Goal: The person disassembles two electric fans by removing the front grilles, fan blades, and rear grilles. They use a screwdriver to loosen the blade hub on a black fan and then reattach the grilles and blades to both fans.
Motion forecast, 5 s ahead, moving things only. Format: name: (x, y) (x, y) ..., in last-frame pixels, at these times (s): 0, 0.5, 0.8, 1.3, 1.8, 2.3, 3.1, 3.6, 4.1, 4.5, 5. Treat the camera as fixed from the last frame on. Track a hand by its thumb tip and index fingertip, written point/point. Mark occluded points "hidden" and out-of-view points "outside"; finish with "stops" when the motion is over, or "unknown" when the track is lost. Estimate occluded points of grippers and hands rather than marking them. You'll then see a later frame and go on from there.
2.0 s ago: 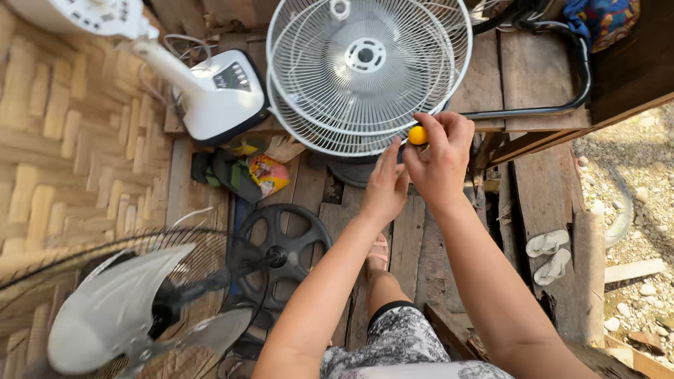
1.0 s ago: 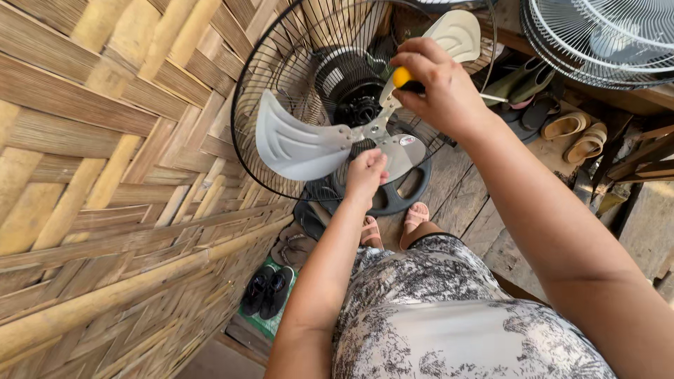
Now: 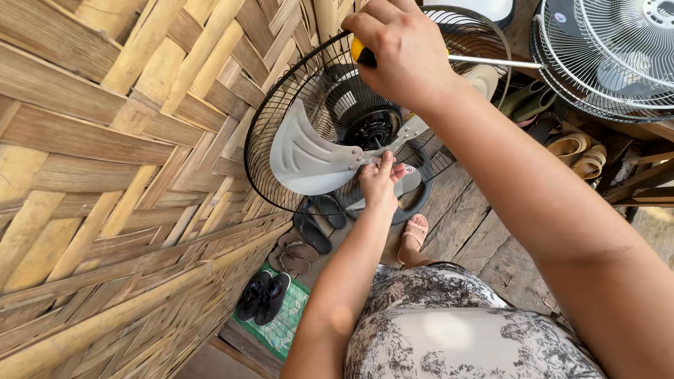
yellow and black screwdriver: (364, 53) (379, 76) (388, 53) (393, 35) (388, 38) (368, 37) (450, 39) (466, 72) (469, 88) (452, 111) (448, 146)
silver three-blade fan propeller: (379, 154) (372, 150) (380, 149) (387, 142) (379, 133) (375, 147) (369, 152) (357, 156) (365, 163) (383, 179) (375, 176)
black pedestal fan with rear grille: (364, 116) (338, 100) (360, 102) (347, 110) (382, 101) (369, 109) (344, 123) (332, 126) (341, 120) (353, 127) (347, 130)
left hand: (389, 155)/(391, 160) (388, 149)/(393, 153) (400, 149)/(401, 156) (390, 148)/(383, 153) (384, 150)/(387, 132) (382, 152)/(369, 147) (382, 145)/(382, 138) (373, 154)/(372, 147) (380, 157)/(383, 148) (404, 171)/(406, 162) (394, 175)/(395, 163)
right hand: (372, 64)/(353, 31) (378, 81)/(357, 47) (390, 66)/(372, 30) (394, 51)/outside (385, 47)/outside (369, 50)/outside (431, 56)/(427, 15) (437, 82)/(441, 39) (462, 23)/(485, 11) (463, 71)/(489, 48) (469, 144)/(494, 125)

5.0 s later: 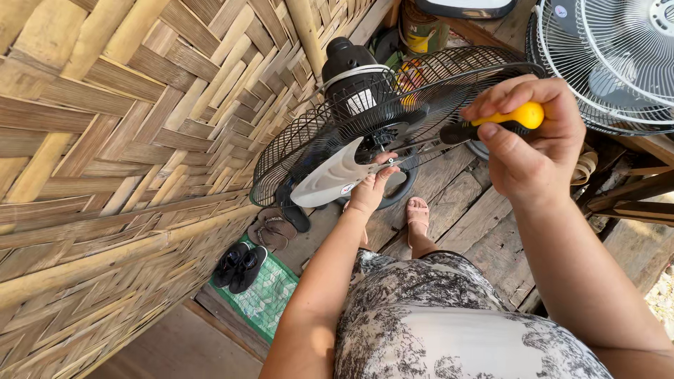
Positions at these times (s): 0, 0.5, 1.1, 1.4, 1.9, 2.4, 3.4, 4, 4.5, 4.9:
yellow and black screwdriver: (463, 131) (466, 128) (454, 121) (448, 121) (425, 134) (442, 127) (433, 121) (434, 118) (435, 116) (432, 110)
black pedestal fan with rear grille: (364, 107) (348, 108) stops
left hand: (391, 169)/(392, 158) (391, 166)/(392, 155) (394, 170)/(394, 158) (397, 169)/(396, 158) (393, 166)/(394, 158) (398, 171)/(394, 160) (393, 168)/(389, 161) (391, 167)/(388, 160) (388, 167)/(383, 159) (383, 166)/(379, 158)
right hand: (484, 129)/(511, 110) (493, 117)/(522, 100) (450, 110)/(502, 76) (446, 114)/(490, 72) (437, 153)/(449, 111) (453, 124)/(478, 63) (465, 104)/(474, 62) (467, 104)/(476, 60) (468, 94)/(479, 61) (457, 96)/(474, 50)

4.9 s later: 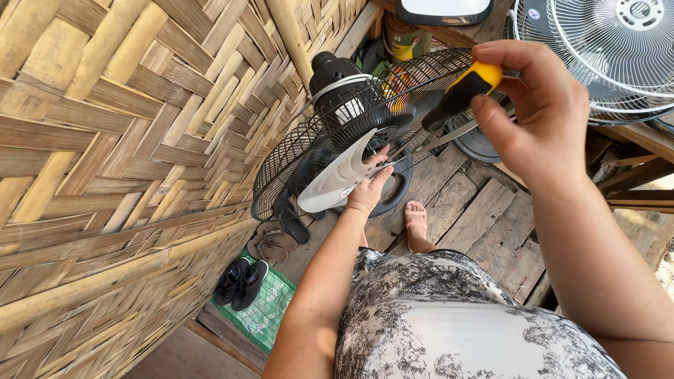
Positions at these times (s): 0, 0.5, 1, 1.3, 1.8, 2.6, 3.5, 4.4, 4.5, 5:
yellow and black screwdriver: (440, 113) (434, 106) (421, 109) (399, 104) (390, 102) (460, 98) (564, 214) (624, 260) outside outside
silver three-blade fan propeller: (375, 168) (368, 162) (364, 164) (352, 164) (353, 164) (391, 170) (583, 209) (644, 243) outside (653, 264)
black pedestal fan with rear grille: (354, 114) (356, 113) (354, 115) (343, 118) (336, 116) outside stops
left hand: (391, 169)/(387, 161) (384, 163)/(382, 154) (374, 163)/(373, 153) (360, 163)/(361, 153) (358, 164)/(356, 155) (390, 173)/(393, 160) (522, 215)/(537, 179) (561, 238)/(568, 232) (584, 238)/(587, 236) (591, 229)/(593, 232)
right hand: (465, 99)/(483, 54) (451, 92)/(475, 49) (436, 97)/(451, 56) (402, 103)/(408, 59) (391, 81)/(396, 41) (458, 96)/(472, 57) (564, 225)/(551, 204) (636, 267)/(637, 243) outside outside

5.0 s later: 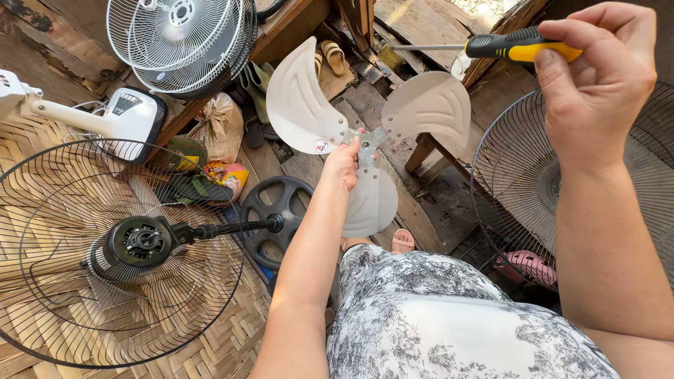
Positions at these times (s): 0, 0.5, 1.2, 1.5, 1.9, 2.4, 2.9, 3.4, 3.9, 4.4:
yellow and black screwdriver: (487, 46) (533, 93) (672, 226) (663, 229) (655, 203) (480, 147) (291, 198) (226, 197) (184, 144) (172, 98)
silver three-blade fan propeller: (368, 143) (419, 135) (633, 178) (634, 173) (630, 170) (647, 191) (647, 191) hidden hidden hidden
black pedestal fan with rear grille: (135, 246) (135, 246) (135, 246) (135, 246) (135, 246) (135, 246) (135, 246) (135, 246) (58, 360) (94, 280)
left hand: (357, 136)/(364, 131) (398, 134)/(405, 134) (598, 175)/(599, 179) (600, 174)/(600, 172) (590, 174)/(579, 179) (436, 139)/(441, 136) (268, 192)/(266, 182) (213, 217)/(217, 212) (169, 220)/(166, 217) (126, 209)/(119, 213)
right hand: (545, 65)/(543, 42) (589, 104)/(593, 92) outside outside outside (534, 151)/(522, 142) (313, 223)/(309, 209) (241, 209)/(249, 204) (190, 150)/(201, 154) (177, 99)/(188, 107)

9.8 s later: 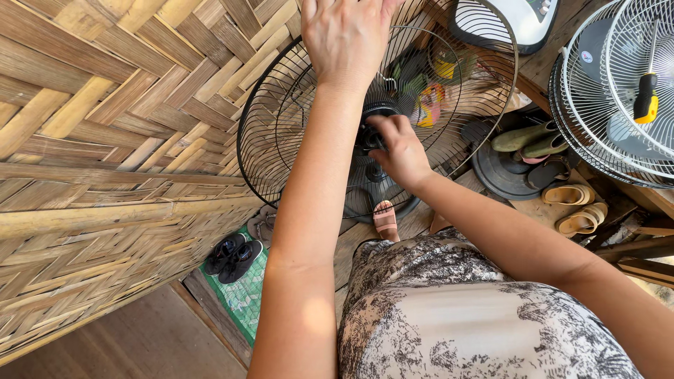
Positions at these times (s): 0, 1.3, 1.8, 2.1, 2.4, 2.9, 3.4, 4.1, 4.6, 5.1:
right hand: (375, 155)/(379, 121) (372, 148)/(377, 115) (372, 145)/(385, 119) (369, 139)/(391, 111) (367, 143)/(378, 118) (372, 135)/(387, 129) (374, 127)/(389, 128) (384, 118)/(385, 132) (360, 135)/(388, 117) (365, 146)/(388, 114)

